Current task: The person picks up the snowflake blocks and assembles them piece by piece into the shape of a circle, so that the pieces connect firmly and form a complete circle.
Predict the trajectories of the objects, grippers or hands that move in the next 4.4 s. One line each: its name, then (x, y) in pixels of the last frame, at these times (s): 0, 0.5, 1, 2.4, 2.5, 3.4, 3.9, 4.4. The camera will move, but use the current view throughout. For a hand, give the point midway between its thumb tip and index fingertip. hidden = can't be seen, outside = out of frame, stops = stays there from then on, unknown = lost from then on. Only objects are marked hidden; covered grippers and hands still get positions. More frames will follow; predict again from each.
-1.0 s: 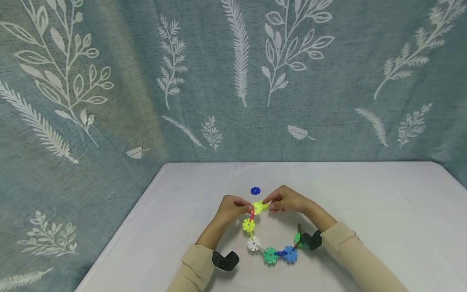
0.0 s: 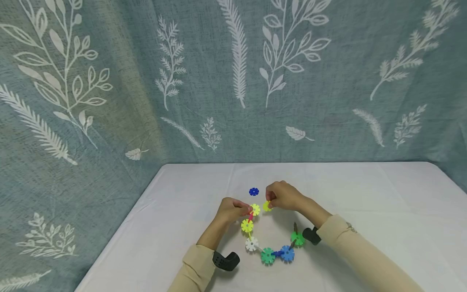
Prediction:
multicolored chain of snowflake blocks: (252, 244) (257, 243) (260, 244) (258, 247) (259, 246) (260, 245) (268, 251) (269, 254)
yellow snowflake block: (267, 206) (269, 205) (266, 207) (257, 207) (258, 208) (263, 205) (263, 210) hidden
dark blue snowflake block: (253, 191) (253, 191) (253, 191) (255, 192) (259, 194) (270, 202) (268, 206) (270, 213)
left hand: (241, 207) (245, 205) (245, 207) (244, 207) (243, 206) (250, 204) (252, 207) (259, 211)
right hand: (259, 203) (260, 203) (258, 202) (248, 192) (250, 191) (261, 196) (259, 201) (279, 205)

